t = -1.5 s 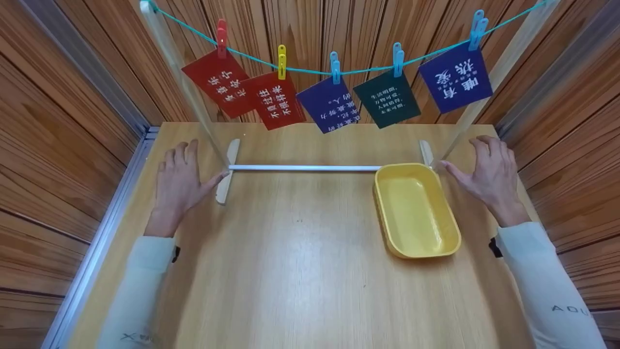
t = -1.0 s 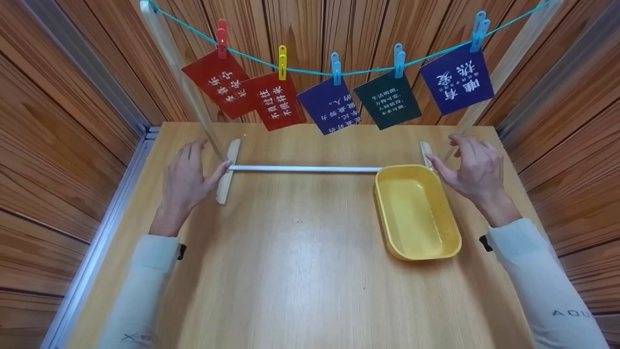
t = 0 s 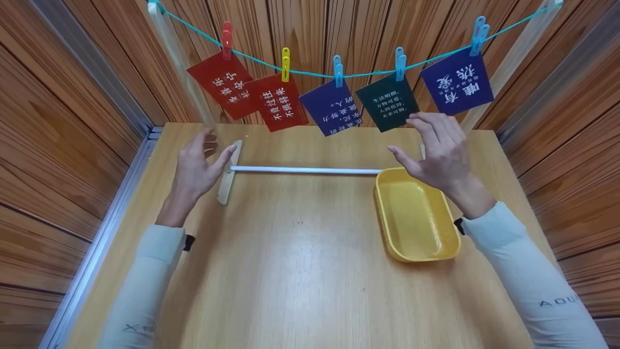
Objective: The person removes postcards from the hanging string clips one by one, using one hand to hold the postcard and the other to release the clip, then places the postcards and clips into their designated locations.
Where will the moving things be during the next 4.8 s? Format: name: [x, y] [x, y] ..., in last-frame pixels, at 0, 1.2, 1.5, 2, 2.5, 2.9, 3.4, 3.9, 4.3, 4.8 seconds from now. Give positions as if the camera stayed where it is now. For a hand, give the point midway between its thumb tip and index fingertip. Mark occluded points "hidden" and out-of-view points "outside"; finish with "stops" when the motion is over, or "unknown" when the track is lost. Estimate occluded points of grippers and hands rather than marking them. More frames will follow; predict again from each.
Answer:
left hand: [230, 139] [232, 129] [234, 123] [232, 111] [237, 104] [231, 99] [229, 95] [224, 91] stops
right hand: [402, 136] [362, 108] [347, 96] [317, 74] [290, 62] [267, 52] [237, 38] [230, 26] [228, 31] [224, 35]

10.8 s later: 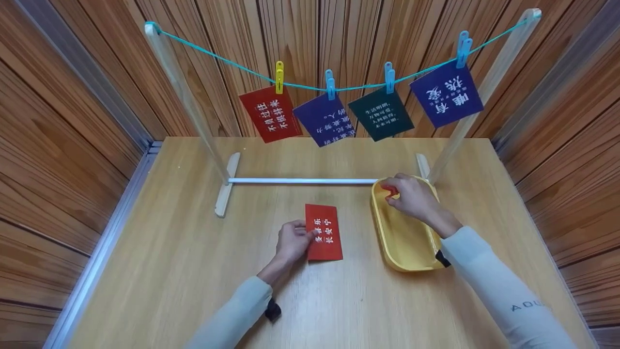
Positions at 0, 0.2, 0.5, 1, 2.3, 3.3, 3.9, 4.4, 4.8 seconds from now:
left hand: [318, 229] [319, 228] [320, 228] [320, 228] [317, 226] [310, 216] [296, 197] [273, 168] [266, 157]
right hand: [387, 194] [389, 197] [390, 199] [387, 195] [390, 195] [396, 189] [393, 166] [373, 153] [360, 133]

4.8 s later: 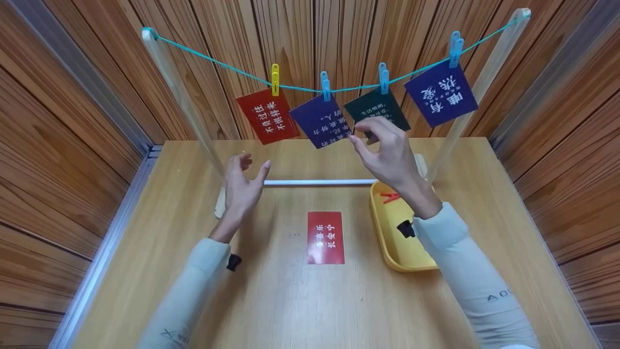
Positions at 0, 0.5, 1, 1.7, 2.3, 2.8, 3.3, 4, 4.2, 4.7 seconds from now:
left hand: [264, 159] [254, 144] [259, 134] [264, 124] [265, 116] [265, 115] [265, 114] [267, 115] [268, 116] [273, 117]
right hand: [356, 134] [336, 116] [316, 98] [297, 87] [283, 78] [279, 73] stops

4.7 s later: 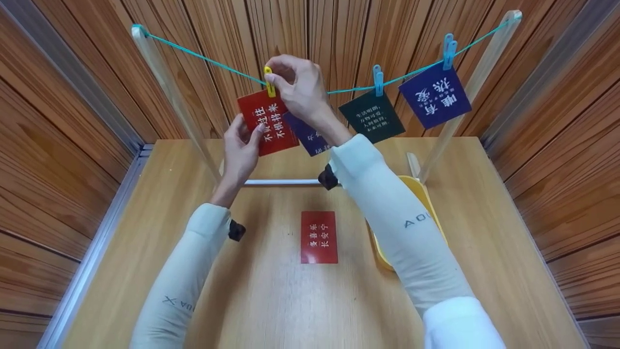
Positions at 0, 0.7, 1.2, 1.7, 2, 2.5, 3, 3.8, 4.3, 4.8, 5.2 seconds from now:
red postcard with eight white characters: [268, 122] [266, 124] [267, 128] [261, 135] [263, 143] [273, 161] [286, 179] [297, 197] [304, 212] [311, 226] [315, 233]
yellow clothespin: [269, 81] [272, 67] [279, 65] [289, 74] [289, 92] [301, 115] [318, 134] [343, 163] [356, 181] [366, 190] [374, 198]
left hand: [266, 119] [264, 122] [266, 125] [259, 132] [261, 140] [272, 156] [283, 173] [295, 191] [302, 204] [307, 219] [311, 227]
right hand: [270, 72] [275, 57] [282, 55] [291, 69] [291, 88] [304, 114] [321, 134] [344, 164] [355, 182] [365, 192] [375, 199]

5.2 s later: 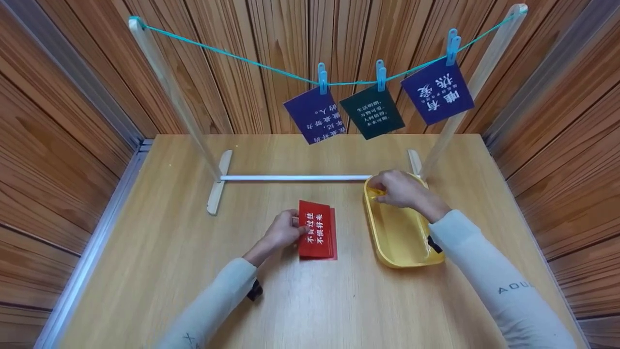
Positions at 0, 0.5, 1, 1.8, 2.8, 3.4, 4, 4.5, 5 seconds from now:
yellow clothespin: [375, 194] [381, 201] stops
left hand: [312, 223] [314, 225] [313, 222] [312, 222] [308, 219] [308, 212] [303, 200] [294, 184] [292, 173]
right hand: [376, 195] [383, 202] [385, 207] [385, 205] [386, 205] [384, 200] [375, 189] [372, 172] [374, 150]

